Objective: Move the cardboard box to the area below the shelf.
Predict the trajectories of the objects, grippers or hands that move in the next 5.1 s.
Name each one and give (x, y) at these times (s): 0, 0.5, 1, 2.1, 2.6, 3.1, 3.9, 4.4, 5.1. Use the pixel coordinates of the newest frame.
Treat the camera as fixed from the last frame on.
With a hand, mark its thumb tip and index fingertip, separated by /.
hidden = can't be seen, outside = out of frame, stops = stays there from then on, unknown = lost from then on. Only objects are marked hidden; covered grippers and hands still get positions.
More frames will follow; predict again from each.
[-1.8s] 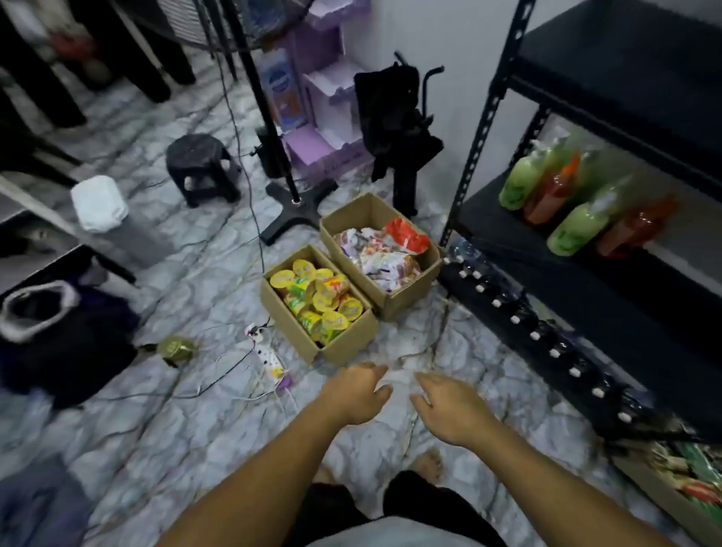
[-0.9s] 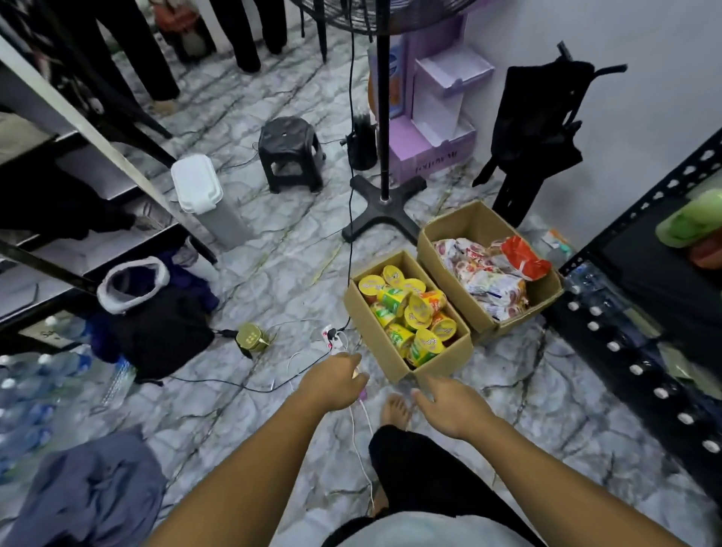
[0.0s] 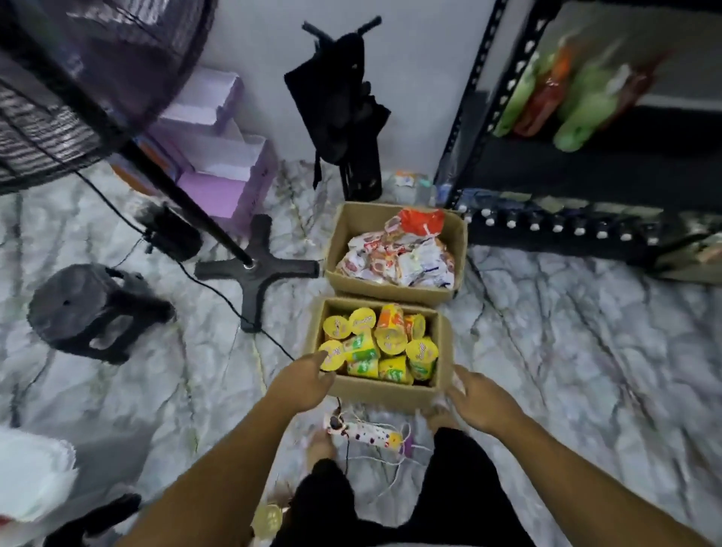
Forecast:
cardboard box of cup noodles: (379, 351) (379, 351) (380, 351) (376, 349) (383, 356) (402, 380) (396, 420) (438, 456) (579, 538)
left hand: (334, 371)/(325, 357) (308, 362)/(304, 343) (323, 342)/(318, 321) (323, 339)/(317, 320) (322, 345)/(317, 323) (314, 356)/(311, 323) (282, 365)/(287, 316) (361, 352)/(391, 312) (613, 413)/(670, 396)
right hand: (447, 383)/(453, 363) (431, 376)/(441, 361) (433, 354)/(440, 338) (430, 375)/(439, 338) (441, 381)/(449, 342) (481, 421)/(500, 371) (505, 536)/(561, 481) outside outside

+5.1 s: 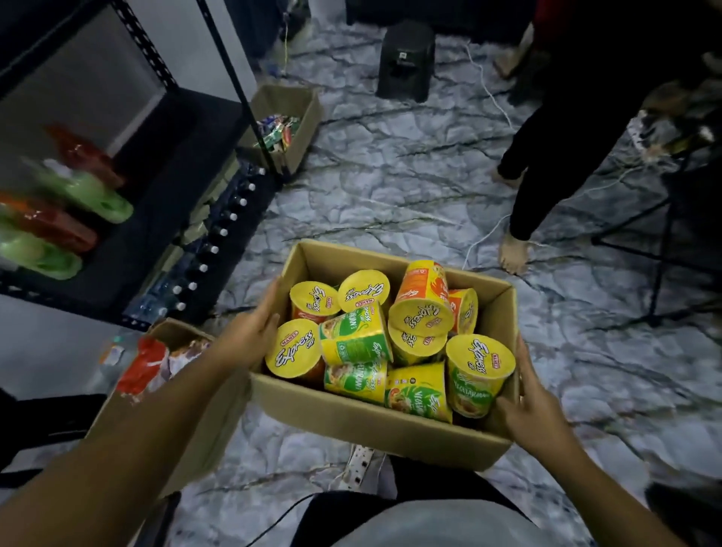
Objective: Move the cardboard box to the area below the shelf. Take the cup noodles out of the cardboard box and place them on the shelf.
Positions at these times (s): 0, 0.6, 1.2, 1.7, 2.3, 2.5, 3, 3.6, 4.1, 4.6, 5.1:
cardboard box of cup noodles: (387, 352) (431, 281) (438, 200) (468, 139) (383, 117) (352, 122) (315, 148) (274, 186) (272, 239) (267, 247) (262, 246)
left hand: (279, 314)/(274, 273) (343, 223)/(347, 187) (361, 145)/(364, 116) (384, 111)/(377, 82) (306, 131)/(282, 107) (285, 153)/(253, 133) (274, 197)/(232, 188) (219, 231)/(184, 231) (240, 279)/(219, 281) (242, 285)/(222, 286) (234, 283)/(215, 284)
right hand: (499, 397)/(523, 333) (536, 333)/(569, 275) (528, 234)/(553, 178) (562, 138)/(570, 80) (454, 74)/(433, 34) (410, 69)/(381, 33) (344, 82)/(305, 56) (307, 124)/(274, 104) (297, 195)/(273, 185) (292, 207)/(269, 198) (288, 208)/(264, 199)

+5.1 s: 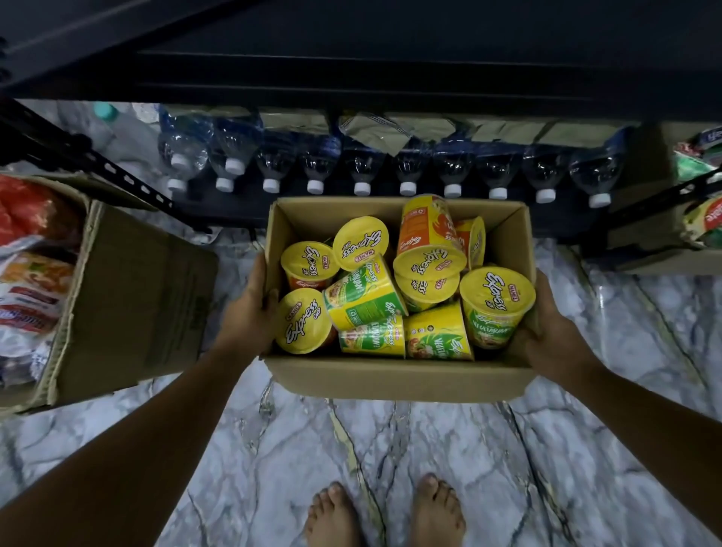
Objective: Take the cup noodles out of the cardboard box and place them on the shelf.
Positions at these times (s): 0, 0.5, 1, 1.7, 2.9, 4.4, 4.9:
yellow and orange noodle cup: (302, 320) (302, 320) (302, 320) (313, 316) (401, 326) (406, 333) (405, 353)
yellow and orange noodle cup: (428, 237) (428, 237) (428, 237) (424, 230) (471, 321) (480, 345) (508, 358)
left hand: (275, 291)/(258, 250) (279, 287)/(260, 259) (310, 317)/(296, 282) (333, 340)/(311, 278) (433, 369)/(397, 283) (425, 384)/(426, 290) (436, 409)/(409, 283)
right hand: (523, 335)/(527, 266) (519, 331)/(524, 262) (456, 306)/(465, 257) (442, 247)/(425, 230) (487, 345)/(463, 271) (460, 397)/(470, 294) (490, 437)/(505, 301)

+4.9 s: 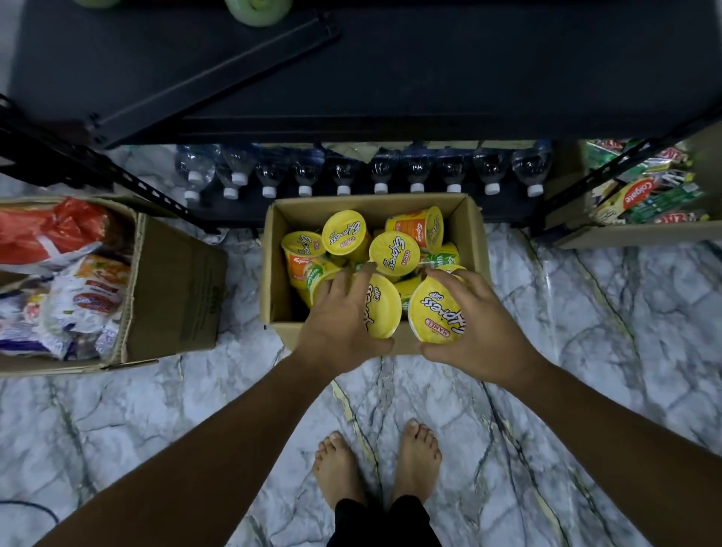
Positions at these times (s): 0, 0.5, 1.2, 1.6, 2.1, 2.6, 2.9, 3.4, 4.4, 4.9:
left hand: (393, 343)/(371, 260) outside/(133, 125) unknown

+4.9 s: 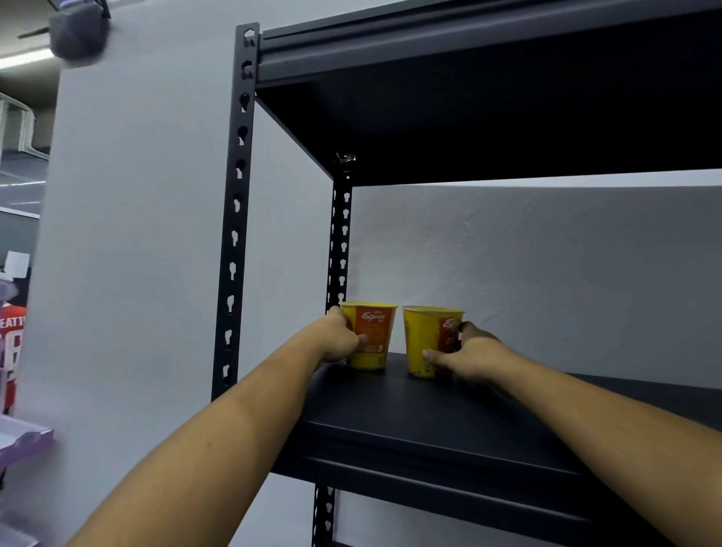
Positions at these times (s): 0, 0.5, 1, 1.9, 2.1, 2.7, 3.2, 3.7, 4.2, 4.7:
left hand: (363, 336)/(345, 316) (367, 336)/(349, 321) (372, 371)/(353, 369) (514, 476)/(506, 453) outside unknown
right hand: (422, 349)/(455, 326) (420, 349)/(451, 331) (424, 374)/(452, 370) outside/(561, 459) outside unknown

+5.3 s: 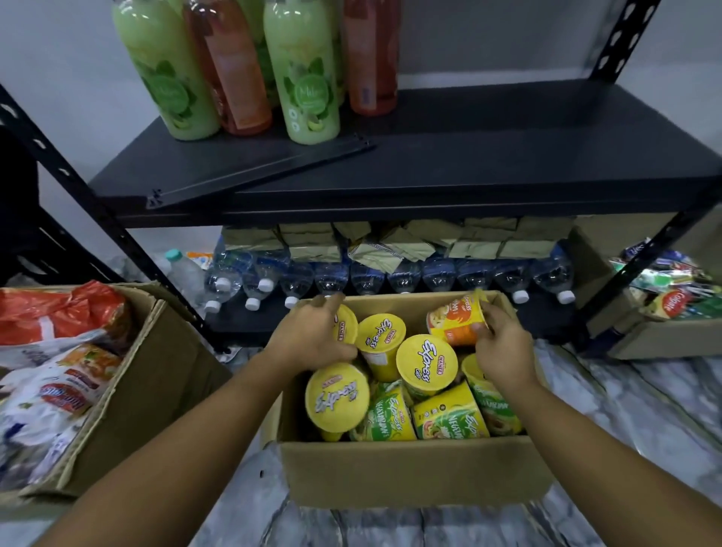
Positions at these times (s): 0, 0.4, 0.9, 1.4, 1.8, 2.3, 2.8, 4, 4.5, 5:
yellow and orange noodle cup: (333, 330) (364, 355) (361, 373) (369, 395) (367, 397) (342, 313) hidden hidden hidden hidden
yellow and orange noodle cup: (458, 319) (456, 337) (429, 367) (441, 396) (435, 395) (461, 315) hidden hidden hidden hidden
left hand: (355, 350)/(341, 291) (384, 372)/(369, 303) (391, 410)/(369, 336) (399, 441)/(377, 347) (397, 444)/(377, 354) (391, 374)/(351, 262) unknown
right hand: (477, 324)/(481, 303) (482, 364)/(454, 338) (419, 413)/(429, 390) (428, 446)/(431, 349) (417, 439)/(425, 348) (430, 383)/(449, 251) unknown

